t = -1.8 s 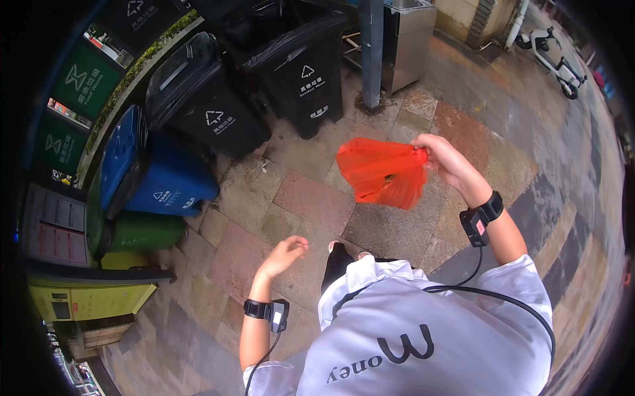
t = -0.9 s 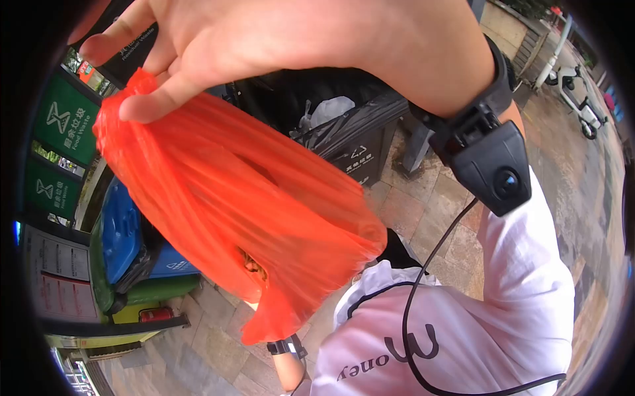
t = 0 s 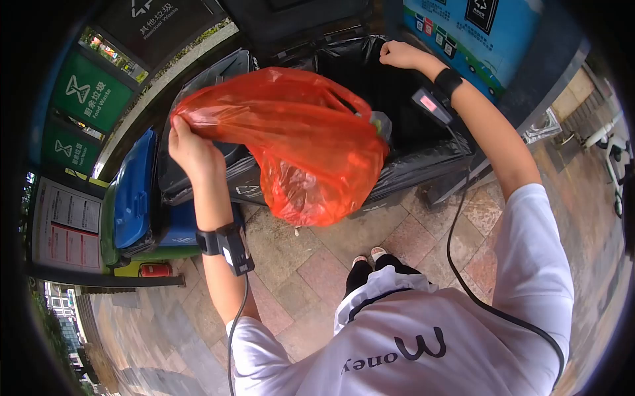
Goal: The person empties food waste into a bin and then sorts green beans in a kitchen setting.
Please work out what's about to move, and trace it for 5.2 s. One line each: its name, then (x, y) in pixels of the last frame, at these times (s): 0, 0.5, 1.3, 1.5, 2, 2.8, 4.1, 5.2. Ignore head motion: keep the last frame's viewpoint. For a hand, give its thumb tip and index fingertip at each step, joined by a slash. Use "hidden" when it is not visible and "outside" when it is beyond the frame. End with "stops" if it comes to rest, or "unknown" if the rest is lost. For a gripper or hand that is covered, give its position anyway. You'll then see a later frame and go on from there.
red plastic bag: (303, 139) (304, 131) (332, 109) (354, 106) (336, 96) (381, 96) (344, 120) (355, 97)
left hand: (176, 117)/(188, 107) (260, 93)/(271, 91) (301, 107)/(307, 106) (338, 138)/(337, 122) (278, 64)/(286, 51) (332, 148)/(323, 123) (256, 109)/(264, 98) (257, 118)/(255, 106)
right hand: (382, 60)/(383, 55) (317, 152)/(328, 126) (340, 46)/(330, 55) (353, 39)/(345, 49) (391, 63)/(395, 57) (423, 38)/(414, 23) (424, 92)/(429, 85) (436, 27)/(429, 16)

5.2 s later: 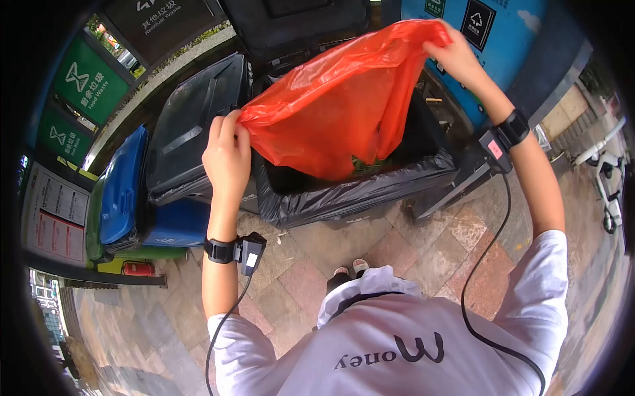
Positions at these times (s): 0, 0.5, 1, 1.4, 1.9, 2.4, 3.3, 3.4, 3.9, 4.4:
red plastic bag: (337, 109) (359, 71) (372, 53) (359, 84) (359, 88) (375, 58) (318, 76) (302, 121) (171, 330) outside
green leafy vegetable scraps: (365, 165) (343, 165) (343, 165) (343, 165) (343, 165) (343, 165) (343, 165) (343, 165) hidden hidden
left hand: (241, 125)/(240, 113) (380, 140)/(360, 141) (319, 115)/(319, 108) (292, 122)/(298, 118) (311, 123)/(311, 122) (318, 145)/(309, 136) (211, 122)/(192, 117) (247, 169)/(246, 153) (170, 365)/(168, 366) outside
right hand: (424, 42)/(418, 31) (369, 11)/(363, 5) (430, 5)/outside (405, 31)/(400, 24) (381, 32)/(376, 25) outside (474, 64)/(470, 47) (422, 133)/(415, 123) (223, 290)/(206, 289) outside

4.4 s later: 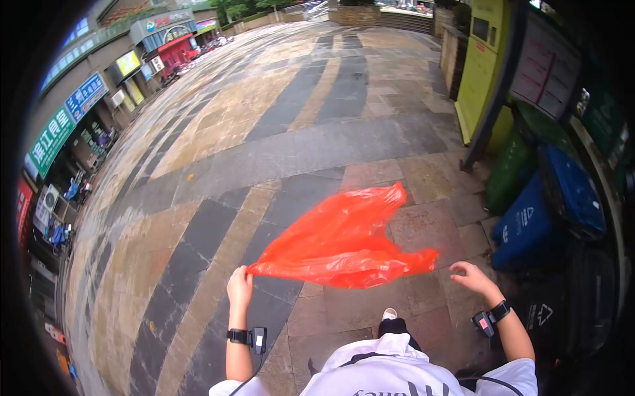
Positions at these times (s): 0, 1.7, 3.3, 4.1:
red plastic bag: (339, 243) hidden (155, 133) (143, 129)

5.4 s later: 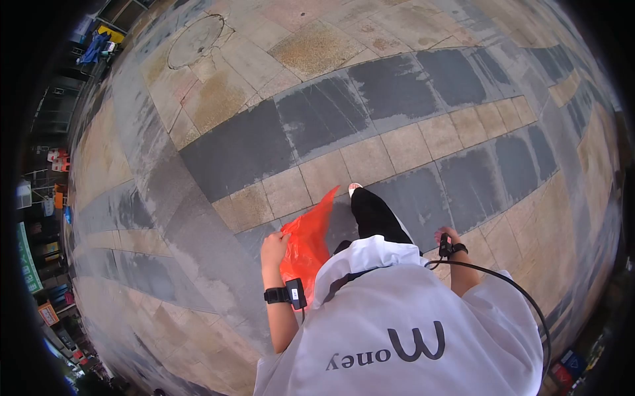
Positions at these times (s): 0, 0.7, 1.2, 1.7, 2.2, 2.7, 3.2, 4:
red plastic bag: (306, 247) (252, 9) outside outside outside outside outside outside
left hand: (288, 234)/(282, 239) (238, 1)/(235, 5) outside outside outside outside outside outside
right hand: (441, 227)/(438, 231) outside (388, 17)/(385, 21) outside outside outside outside outside

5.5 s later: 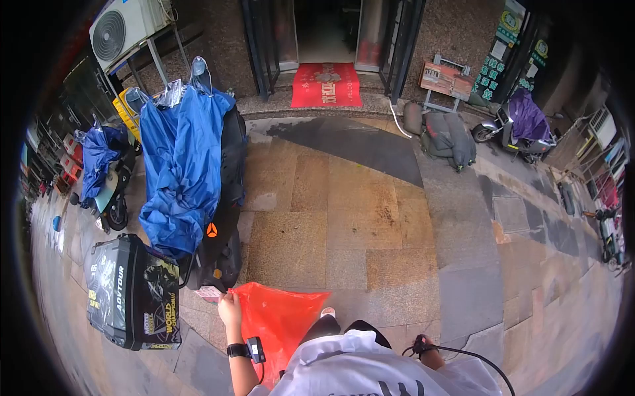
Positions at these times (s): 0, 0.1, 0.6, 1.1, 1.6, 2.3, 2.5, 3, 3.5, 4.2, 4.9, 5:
red plastic bag: (276, 322) (281, 285) (288, 150) (287, 96) (296, 63) (301, 42) (301, 33) (306, 24) (312, 15) (315, 8) (310, 7) (311, 6)
left hand: (235, 295)/(234, 299) (244, 253)/(242, 258) (262, 129)/(259, 134) (272, 85)/(270, 88) (287, 55)/(285, 56) (291, 37)/(290, 39) (294, 29)/(293, 31) (303, 22)/(301, 24) (308, 13)/(307, 15) (309, 6)/(308, 7) stops
right hand: (416, 334)/(413, 336) (429, 333)/(428, 335) (404, 200)/(403, 201) (362, 106)/(360, 108) (375, 99)/(375, 98) (343, 47)/(343, 48) (359, 51)/(359, 52) (357, 40)/(355, 40) (336, 13)/(335, 15) (344, 14)/(343, 15) (338, 15)/(337, 15) (340, 16)/(340, 16)

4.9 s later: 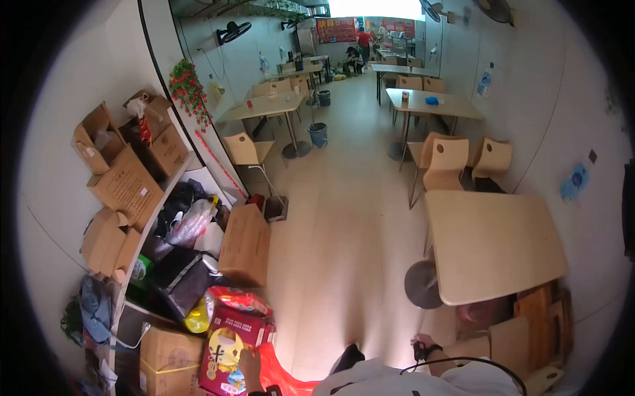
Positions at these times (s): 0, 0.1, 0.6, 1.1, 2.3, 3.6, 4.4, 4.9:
red plastic bag: (278, 374) (280, 337) (286, 211) (291, 150) (316, 86) (333, 64) (335, 57) (339, 52)
left hand: (256, 350)/(252, 353) (260, 313)/(256, 316) (276, 191)/(272, 194) (285, 140)/(282, 142) (314, 83)/(312, 85) (328, 62)/(327, 63) (333, 56)/(332, 56) (339, 51)/(338, 51)
right hand: (416, 334)/(413, 335) (421, 330)/(421, 332) (399, 231)/(397, 234) (373, 159)/(372, 163) (368, 97)/(367, 100) (367, 73)/(367, 75) (359, 60)/(359, 61) (366, 63)/(366, 64)

